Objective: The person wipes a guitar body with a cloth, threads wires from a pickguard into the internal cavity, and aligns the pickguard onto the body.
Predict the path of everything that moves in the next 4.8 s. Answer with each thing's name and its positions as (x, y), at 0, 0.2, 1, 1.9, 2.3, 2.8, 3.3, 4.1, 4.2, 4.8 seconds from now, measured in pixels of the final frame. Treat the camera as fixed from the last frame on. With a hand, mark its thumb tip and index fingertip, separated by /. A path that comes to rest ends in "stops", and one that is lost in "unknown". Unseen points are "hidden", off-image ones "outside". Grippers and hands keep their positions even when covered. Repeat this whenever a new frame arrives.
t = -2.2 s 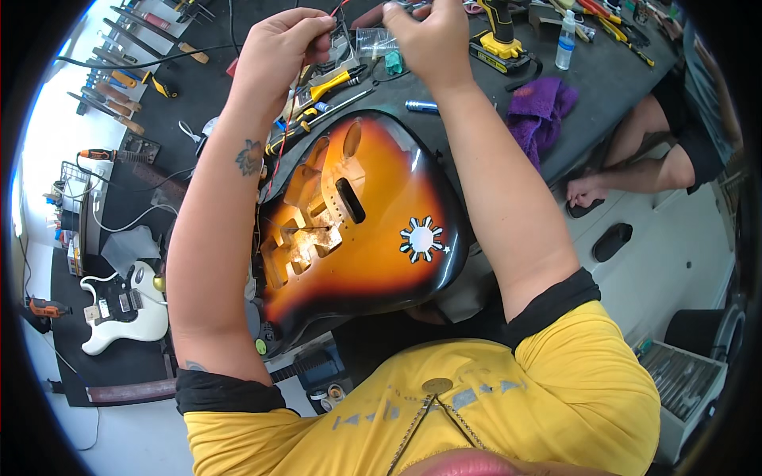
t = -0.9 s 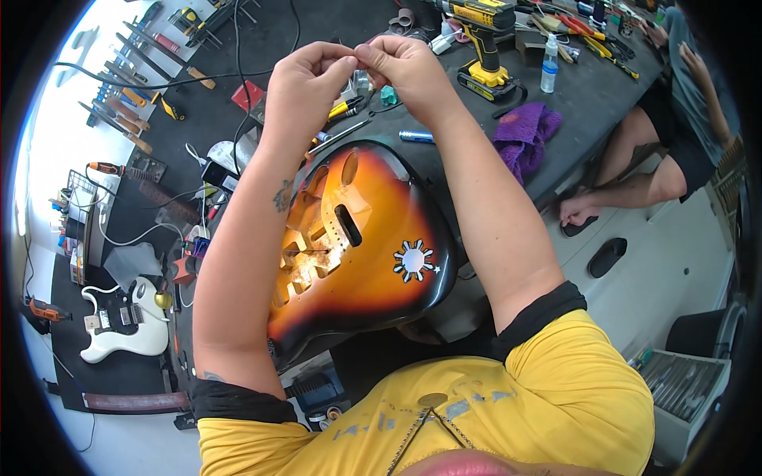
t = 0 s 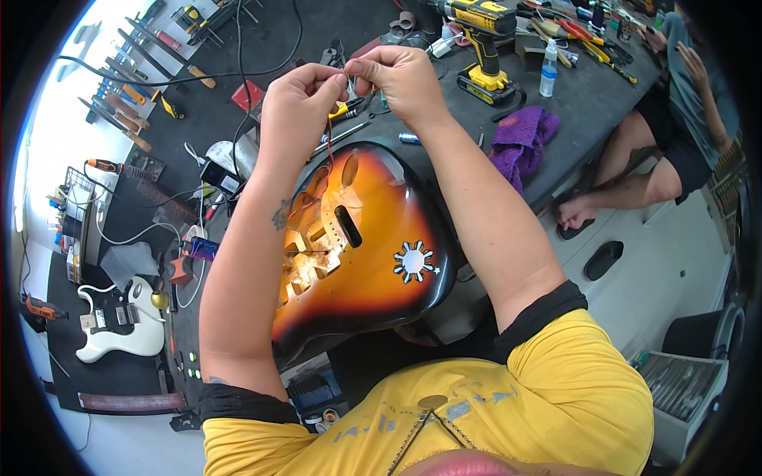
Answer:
red and black wire pair: (330, 133) (320, 143) (319, 145) (319, 146) (312, 165) (319, 230) (338, 220) (355, 212) (349, 215) (349, 216)
left hand: (340, 77)/(343, 79) (330, 77)/(333, 77) (327, 91)/(327, 92) (321, 94)/(325, 94) (314, 120)/(315, 116) (309, 189)/(309, 180) (325, 190)/(333, 179) (328, 185)/(342, 171) (323, 186)/(338, 171) (324, 192)/(337, 172)
right hand: (345, 64)/(347, 73) (345, 63)/(344, 73) (340, 78)/(336, 63) (330, 93)/(325, 84) (325, 114)/(318, 108) (335, 151)/(335, 146) (346, 150)/(344, 147) (348, 142)/(346, 136) stops

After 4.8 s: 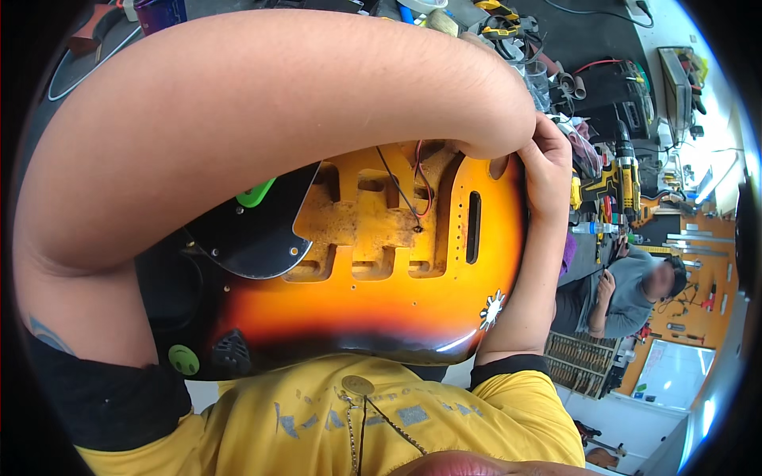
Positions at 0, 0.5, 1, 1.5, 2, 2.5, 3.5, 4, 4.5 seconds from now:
red and black wire pair: (423, 176) (427, 189) (423, 194) (397, 198) (382, 187) (373, 174) (386, 186) (386, 185) (393, 178)
left hand: (447, 136)/(471, 131) (430, 151)/(480, 157) (440, 152)/(475, 155) (439, 128)/(457, 122) (432, 129)/(428, 122) (422, 125)/(426, 117) (435, 130)/(451, 116) (439, 133)/(451, 121) (447, 127)/(456, 116)
right hand: (511, 129)/(506, 115) (515, 131)/(507, 119) (513, 126)/(505, 119) (498, 132)/(492, 128) (499, 117)/(496, 115) (492, 118)/(488, 110) (481, 143)/(476, 136) (478, 149)/(477, 141) (461, 153)/(465, 145)

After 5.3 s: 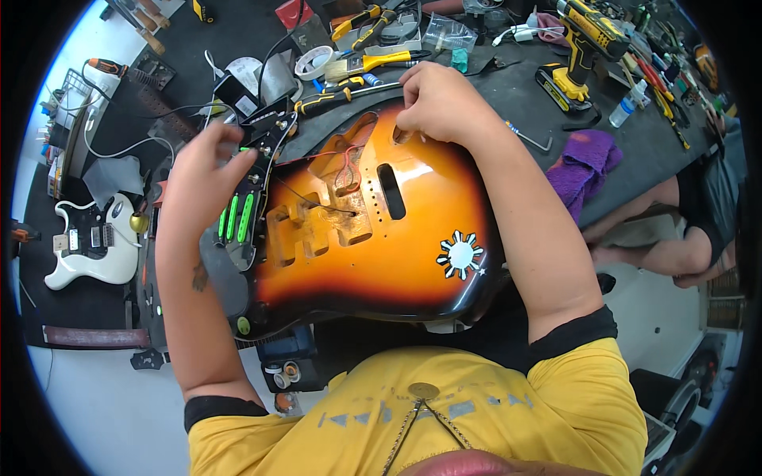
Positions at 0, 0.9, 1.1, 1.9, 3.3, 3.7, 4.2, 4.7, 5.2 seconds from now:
black pickguard with green pickups: (246, 196) (257, 184) (239, 179) (239, 179) (258, 188) (251, 188) (289, 199) (310, 189) (313, 187)
red and black wire pair: (349, 155) (435, 106) (443, 103) (446, 100) (449, 87) (450, 86) (450, 81) (457, 76) (467, 78)
left hand: (252, 155)/(237, 143) (285, 191)/(239, 141) (316, 140)/(312, 108) (349, 151)/(346, 135) (272, 201)/(233, 160) (268, 196)/(230, 155) (328, 187)/(251, 160) (353, 174)/(267, 160) (357, 173)/(277, 169)
right hand: (406, 121)/(414, 113) (462, 78)/(469, 74) (480, 73)/(483, 70) (484, 74)/(492, 73) (485, 48)/(489, 57) (484, 48)/(490, 56) (518, 33)/(527, 35) (530, 30)/(520, 40) (548, 28)/(537, 20)

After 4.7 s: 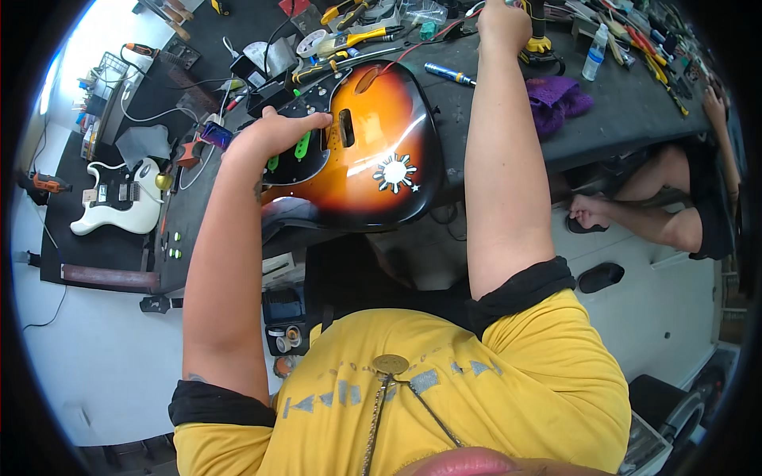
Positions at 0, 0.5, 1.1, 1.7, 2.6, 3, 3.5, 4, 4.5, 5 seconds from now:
sunburst guitar body: (333, 151) (333, 151) (333, 151) (333, 151) (329, 97) (304, 62) (299, 61) (325, 103) (319, 107) (313, 94)
black pickguard with green pickups: (298, 137) (301, 136) (295, 149) (291, 147) (258, 107) hidden hidden hidden (263, 79) (262, 74)
red and black wire pair: (424, 42) (426, 40) (421, 46) (399, 67) stops
left hand: (328, 122)/(268, 117) (332, 121)/(276, 124) (306, 169)/(281, 139) (332, 240)/(301, 166) (282, 145)/(263, 113) (250, 50)/(245, 59) (244, 48)/(258, 48) (259, 142)/(279, 79) (247, 142)/(276, 81) (240, 122)/(264, 58)
right hand: outside/(487, 8) outside outside/(495, 1) outside (350, 106)/(325, 49) (298, 96)/(316, 100) (306, 87)/(317, 101) (321, 134)/(312, 114) (299, 139)/(289, 113) (324, 165)/(331, 161)

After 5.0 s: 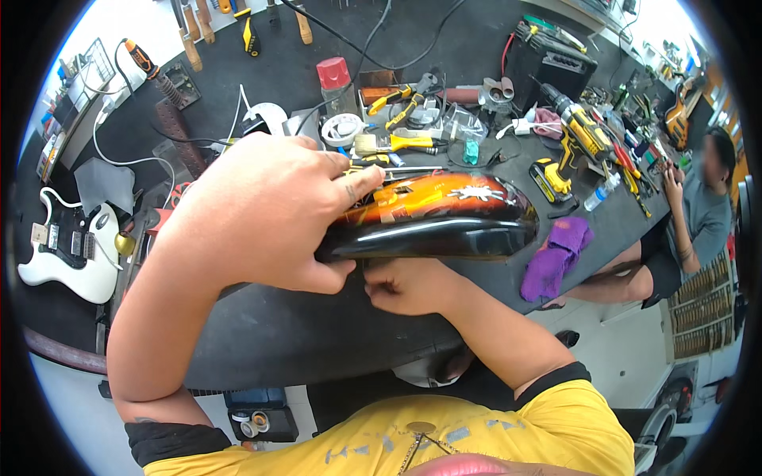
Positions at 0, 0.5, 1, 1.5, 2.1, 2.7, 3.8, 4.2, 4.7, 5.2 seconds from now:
sunburst guitar body: (387, 224) (393, 232) (397, 246) (388, 262) (383, 285) (382, 301) (364, 304) (309, 265) (359, 173) (338, 165)
black pickguard with green pickups: (362, 201) (359, 193) (357, 185) (353, 214) (343, 261) (346, 277) (331, 280) (263, 270) hidden hidden
left hand: (320, 259)/(366, 176) (325, 267)/(364, 199) (311, 292)/(359, 219) (322, 325)/(363, 259) (363, 356)/(392, 303) (363, 370)/(379, 320) (289, 362)/(279, 296) (199, 350)/(167, 275) (303, 190)/(271, 165) (302, 157)/(281, 126)
right hand: (373, 295)/(379, 290) (384, 307)/(395, 302) (390, 296)/(391, 294) (387, 348)/(384, 343) (528, 351)/(539, 351) (419, 378)/(413, 311) (416, 355)/(377, 299) (402, 289)/(347, 233) (367, 157)/(351, 142) (355, 195)/(376, 185)

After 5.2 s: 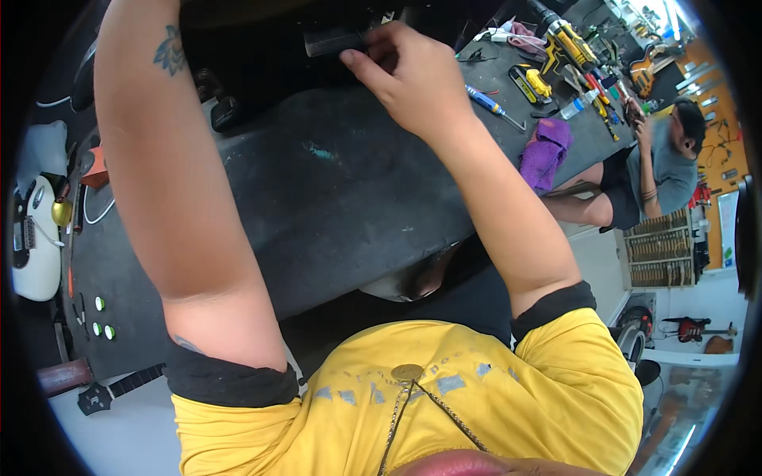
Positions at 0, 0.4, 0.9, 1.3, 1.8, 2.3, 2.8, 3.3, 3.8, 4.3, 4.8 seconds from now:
sunburst guitar body: (321, 36) (319, 28) (338, 20) (362, 30) (348, 28) (343, 28) (396, 125) (374, 172) (372, 174) (372, 180) (398, 173)
black pickguard with green pickups: hidden hidden hidden hidden hidden hidden (340, 86) (323, 132) (316, 138) (321, 145) (351, 128)
red and black wire pair: (488, 93) (488, 93) (488, 93) (488, 93) (488, 93) (488, 93) (488, 93) (422, 90) stops
left hand: outside outside outside (285, 39)/(277, 10) (281, 33)/(277, 0) (301, 37)/(301, 20) (304, 191)/(344, 90) (316, 230)/(349, 159) (326, 217)/(347, 171) (323, 227)/(352, 182) (373, 229)/(378, 142)
right hand: (351, 56)/(372, 50) (362, 44)/(367, 52) (368, 56)/(374, 64) (454, 143)/(454, 143) (359, 97)/(358, 70) (344, 86)/(352, 79) (571, 256)/(572, 230) (440, 90)/(429, 87) (437, 86)/(436, 83) (431, 75)/(426, 75) (422, 70)/(423, 70)

